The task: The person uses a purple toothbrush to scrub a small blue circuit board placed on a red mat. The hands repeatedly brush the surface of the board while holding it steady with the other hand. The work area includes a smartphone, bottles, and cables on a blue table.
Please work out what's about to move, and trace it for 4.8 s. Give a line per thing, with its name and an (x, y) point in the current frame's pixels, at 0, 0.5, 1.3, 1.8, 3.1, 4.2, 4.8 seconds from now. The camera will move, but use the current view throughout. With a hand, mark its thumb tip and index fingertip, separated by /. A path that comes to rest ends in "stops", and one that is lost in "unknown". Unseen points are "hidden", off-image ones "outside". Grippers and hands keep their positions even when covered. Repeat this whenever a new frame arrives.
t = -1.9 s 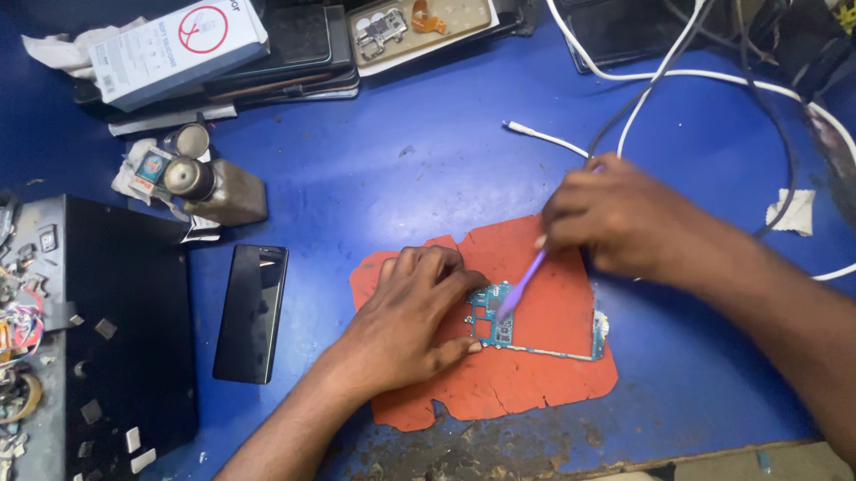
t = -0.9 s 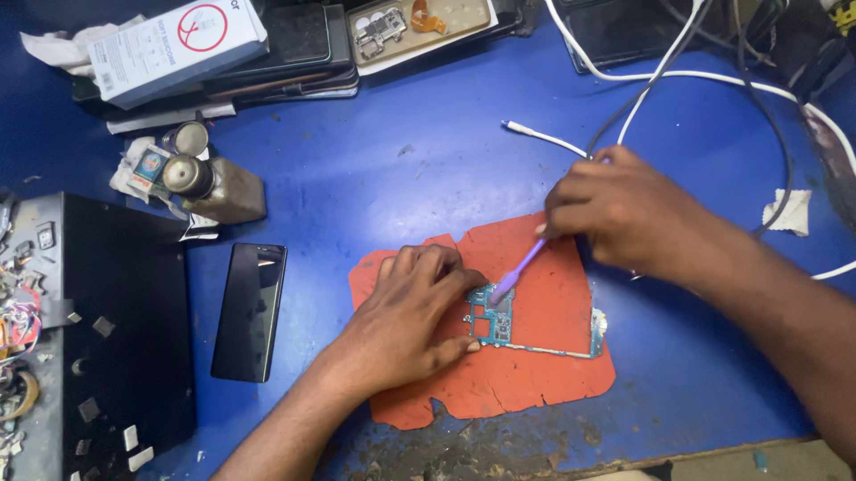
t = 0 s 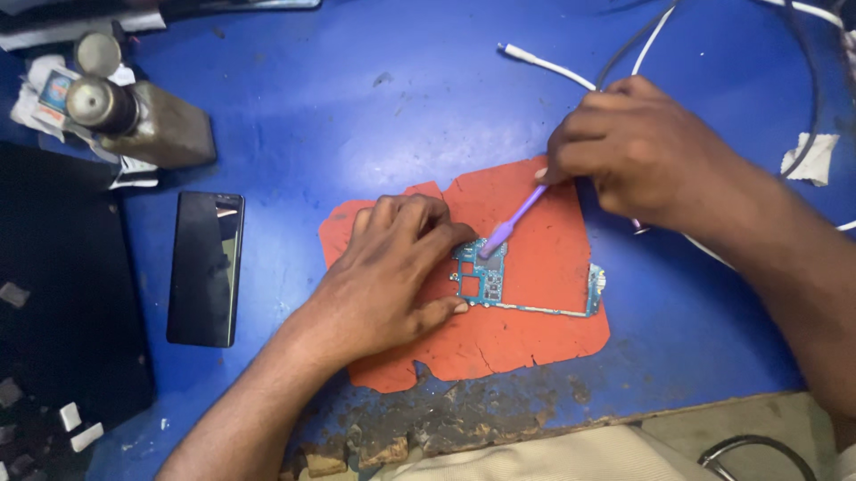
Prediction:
purple toothbrush: (539, 192) (527, 216) (518, 229) (543, 187) (512, 214) (542, 189) (541, 194)
right hand: (584, 183)/(540, 186) (584, 202)/(542, 203) (584, 211)/(545, 209) (588, 174)/(547, 179) (577, 211)/(542, 199) (590, 183)/(543, 186) (592, 187)/(539, 192)

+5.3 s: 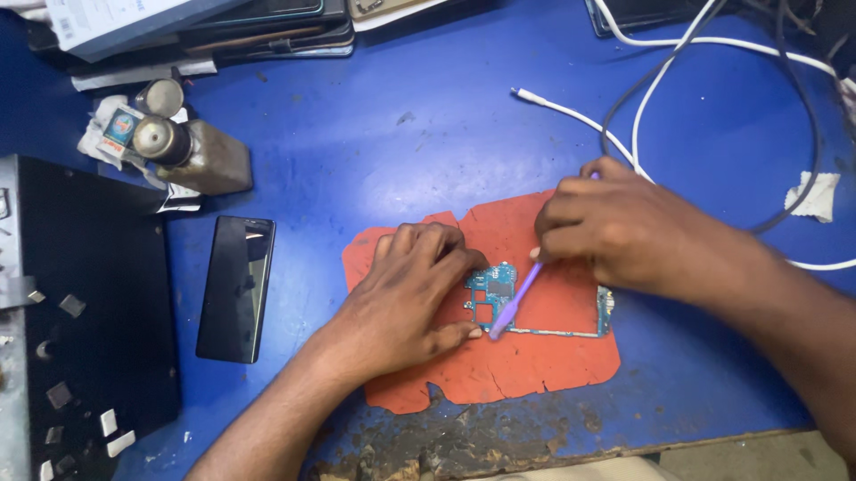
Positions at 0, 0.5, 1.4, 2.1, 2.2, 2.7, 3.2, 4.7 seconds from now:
purple toothbrush: (535, 270) (545, 258) (551, 238) (544, 241) (525, 277) (546, 228) (540, 231) (527, 278)
right hand: (586, 250)/(547, 250) (589, 248)/(546, 245) (589, 229)/(550, 233) (590, 241)/(545, 236) (583, 260)/(538, 253) (583, 224)/(548, 226) (586, 230)/(553, 229) (585, 264)/(543, 259)

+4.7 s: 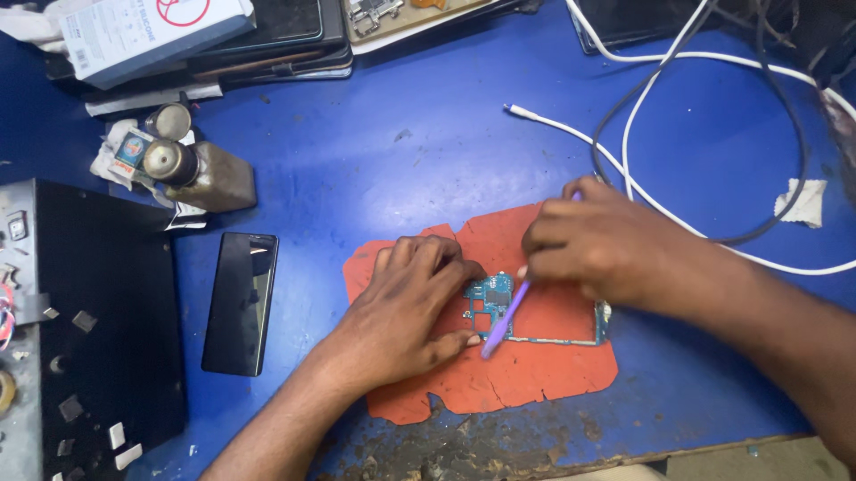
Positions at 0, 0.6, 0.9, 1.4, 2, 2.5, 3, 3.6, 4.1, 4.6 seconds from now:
purple toothbrush: (523, 287) (522, 288) (521, 288) (550, 249) (522, 292) (517, 210) (529, 205) (437, 297) (430, 283) (423, 275)
small blue circuit board: (498, 307) (498, 307) (498, 307) (497, 307) (498, 308) (496, 311) (499, 316) (506, 330) (498, 322) (500, 317)
left hand: (469, 347)/(475, 272) (470, 344)/(476, 272) (469, 345)/(475, 272) (468, 343)/(476, 271) (467, 344)/(475, 271) (473, 350)/(479, 269) (480, 363)/(480, 277) (447, 304)/(468, 304) (422, 291)/(427, 288) (419, 288)/(423, 283)
right hand: (579, 273)/(538, 269) (574, 271)/(538, 266) (573, 270)/(532, 266) (588, 241)/(549, 245) (579, 288)/(527, 281) (561, 208)/(535, 195) (576, 197)/(545, 185) (524, 276)/(519, 255) (544, 263)/(511, 257) (549, 272)/(503, 271)

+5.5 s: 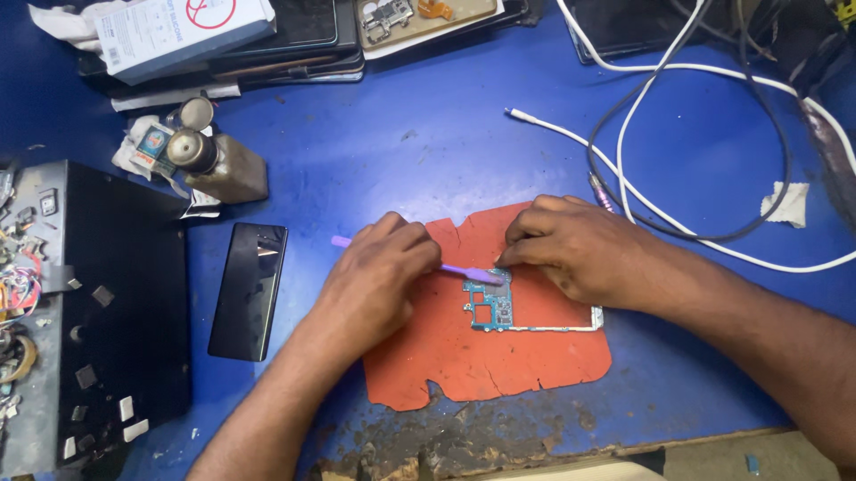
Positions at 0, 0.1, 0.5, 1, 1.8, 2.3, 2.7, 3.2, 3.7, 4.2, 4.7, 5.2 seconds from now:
purple toothbrush: (425, 262) (429, 264) (436, 270) (419, 259) (447, 280) (443, 281) (446, 287) (444, 283) (436, 282) (444, 287) (453, 289) (431, 274)
left hand: (402, 287)/(432, 267) (407, 284)/(435, 268) (409, 290)/(440, 271) (411, 280)/(431, 269) (428, 294)/(452, 280) (426, 300)/(445, 289) (436, 307)/(458, 289) (434, 305)/(449, 293) (437, 303)/(457, 292) (439, 305)/(452, 292) (443, 304)/(453, 297) (431, 299)/(444, 287)

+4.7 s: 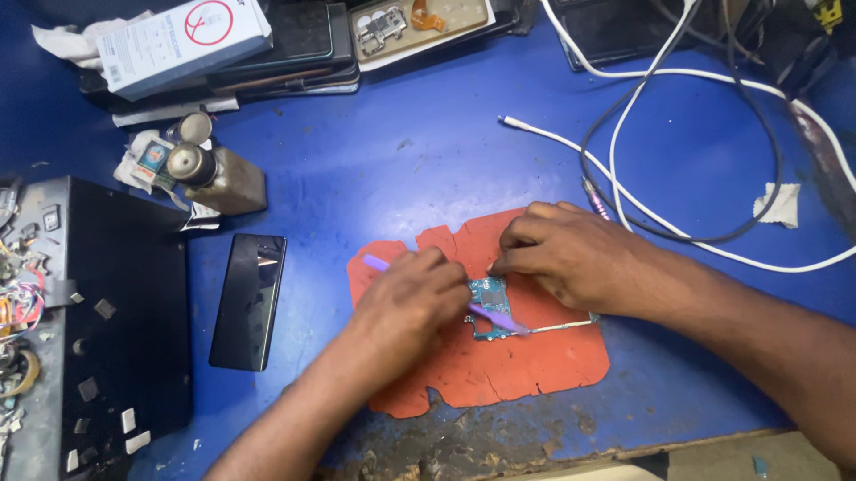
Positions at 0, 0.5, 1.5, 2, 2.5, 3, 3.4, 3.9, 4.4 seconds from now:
purple toothbrush: (449, 297) (427, 282) (441, 290) (433, 287) (450, 299) (425, 278) (444, 289) (431, 282) (446, 294)
left hand: (440, 312)/(449, 305) (428, 307)/(440, 295) (444, 313)/(449, 303) (435, 314)/(448, 301) (443, 309)/(450, 299) (431, 296)/(437, 291) (440, 311)/(451, 297) (437, 301)/(450, 291) (441, 305)/(449, 299)

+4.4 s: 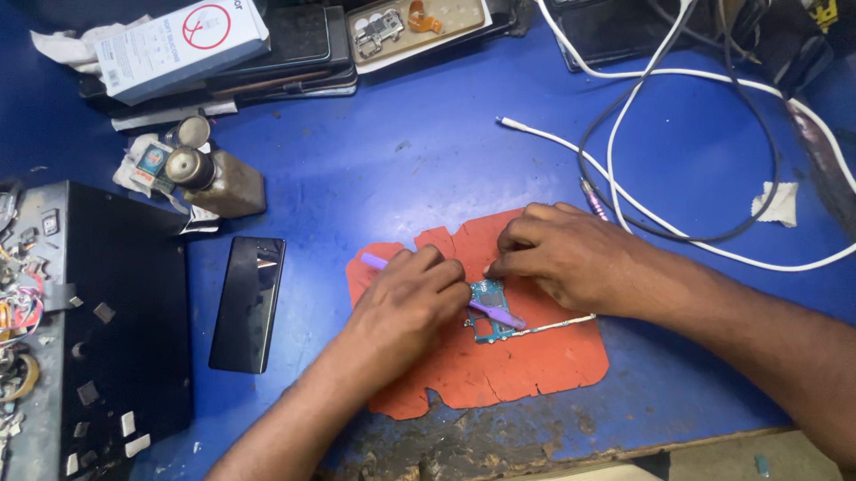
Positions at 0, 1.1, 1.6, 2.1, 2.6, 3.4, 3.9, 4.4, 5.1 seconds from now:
purple toothbrush: (445, 294) (424, 275) (439, 290) (449, 301) (428, 284) (448, 299) (437, 292) (460, 310) (461, 311)
left hand: (440, 304)/(448, 299) (424, 304)/(440, 288) (435, 307)/(454, 291) (451, 314)/(451, 310) (437, 300)/(447, 293) (454, 316)/(460, 311) (449, 311)/(457, 303) (464, 324)/(459, 317) (460, 324)/(461, 317)

